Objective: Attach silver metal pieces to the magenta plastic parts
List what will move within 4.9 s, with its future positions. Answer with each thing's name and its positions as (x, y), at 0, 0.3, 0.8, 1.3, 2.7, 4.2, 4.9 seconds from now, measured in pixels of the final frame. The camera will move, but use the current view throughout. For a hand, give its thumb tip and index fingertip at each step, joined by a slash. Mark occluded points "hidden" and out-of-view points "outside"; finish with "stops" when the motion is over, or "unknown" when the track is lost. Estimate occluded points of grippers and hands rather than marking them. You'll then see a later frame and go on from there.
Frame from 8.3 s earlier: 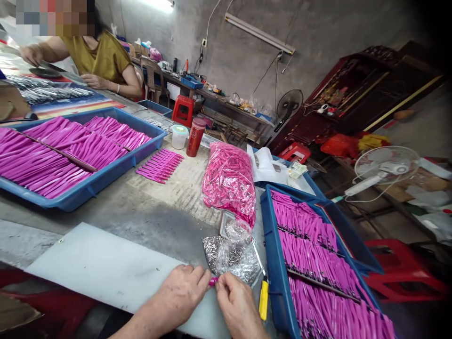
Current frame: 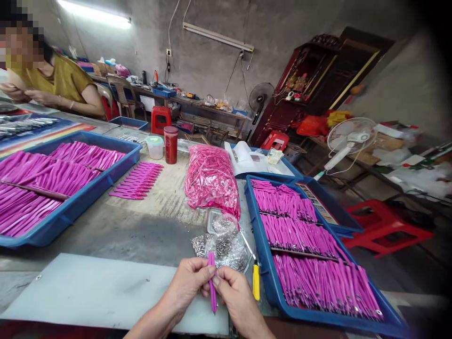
long magenta plastic strip: (211, 278) (211, 278) (209, 255) (208, 258) (203, 290) (200, 251) (199, 253)
left hand: (221, 266)/(213, 280) (220, 264)/(211, 278) (208, 260)/(206, 276) (208, 262)/(210, 274) (213, 278)/(202, 285) (194, 254)/(197, 253) (195, 256)/(199, 253)
right hand: (210, 275)/(211, 288) (209, 275)/(211, 288) (214, 258)/(207, 257) (209, 258)/(204, 266) (213, 266)/(216, 277) (215, 204)/(208, 202) (211, 239)/(209, 240)

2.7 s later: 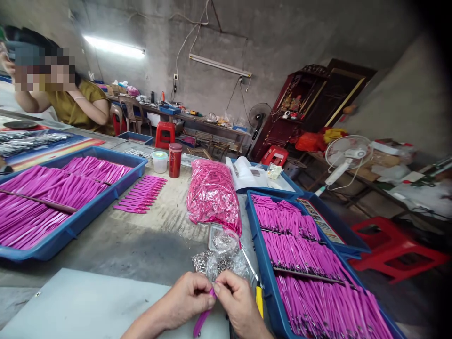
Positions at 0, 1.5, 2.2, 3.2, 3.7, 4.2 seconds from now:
long magenta plastic strip: (205, 313) (202, 269) (201, 271) (205, 298) (204, 300) (206, 303)
glossy magenta oval plastic piece: hidden hidden (217, 256) (222, 295) (221, 296) (216, 302)
left hand: (215, 299)/(204, 307) (196, 272)/(199, 272) (197, 275)/(201, 272) (201, 301)/(204, 299) (201, 303)/(203, 300) (202, 307)/(203, 307)
right hand: (215, 285)/(218, 298) (217, 219)/(210, 217) (213, 257)/(211, 257) (219, 296)/(214, 294) (220, 300)/(211, 292) (217, 293)/(217, 307)

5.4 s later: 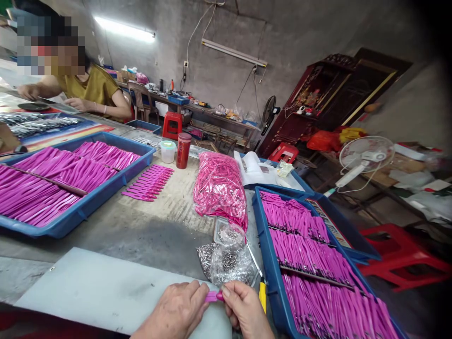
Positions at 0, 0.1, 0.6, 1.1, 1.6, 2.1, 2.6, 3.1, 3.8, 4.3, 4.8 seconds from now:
glossy magenta oval plastic piece: (220, 296) (220, 296) (221, 298) (221, 297) (218, 299) (219, 300) (219, 305) (220, 302) (219, 297) stops
left hand: (207, 299)/(206, 301) (207, 299)/(206, 301) (208, 301)/(206, 303) (208, 302)/(206, 302) (210, 303)/(207, 306) (208, 303)/(208, 306) (208, 308)/(208, 313) (205, 306)/(207, 310) (206, 298)/(207, 303) stops
right hand: (223, 285)/(223, 302) (224, 284)/(222, 301) (224, 284)/(223, 302) (224, 285)/(223, 302) (219, 287)/(220, 306) (211, 305)/(210, 303) (210, 309)/(209, 308) (212, 309)/(210, 304) (216, 303)/(212, 297) (217, 301)/(212, 296) (215, 298)/(211, 294)

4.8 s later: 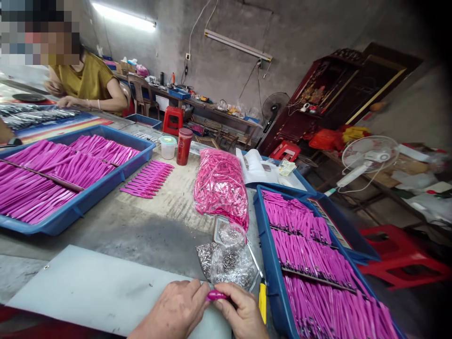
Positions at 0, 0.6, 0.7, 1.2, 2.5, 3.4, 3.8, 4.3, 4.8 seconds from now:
long magenta plastic strip: (208, 296) (205, 288) stops
glossy magenta oval plastic piece: (217, 296) (214, 288) stops
left hand: (207, 296)/(206, 301) (204, 290)/(204, 294) stops
right hand: (215, 300)/(210, 295) (227, 289)/(222, 275) (235, 276)/(228, 272) (232, 260)/(225, 266) stops

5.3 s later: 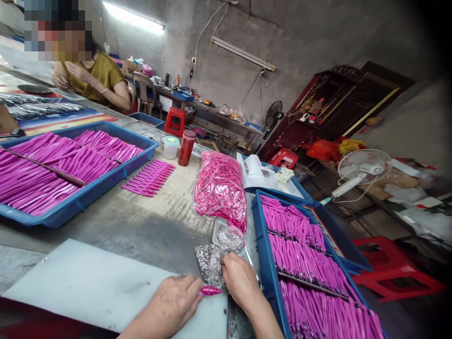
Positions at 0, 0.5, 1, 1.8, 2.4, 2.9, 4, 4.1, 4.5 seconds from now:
right hand: (228, 263)/(224, 268) (229, 263)/(224, 268) (230, 265)/(224, 267) (232, 266)/(225, 267) (233, 264)/(228, 273) (233, 307)/(225, 313) (232, 302)/(227, 314) (229, 298)/(228, 311) (216, 287)/(212, 300)

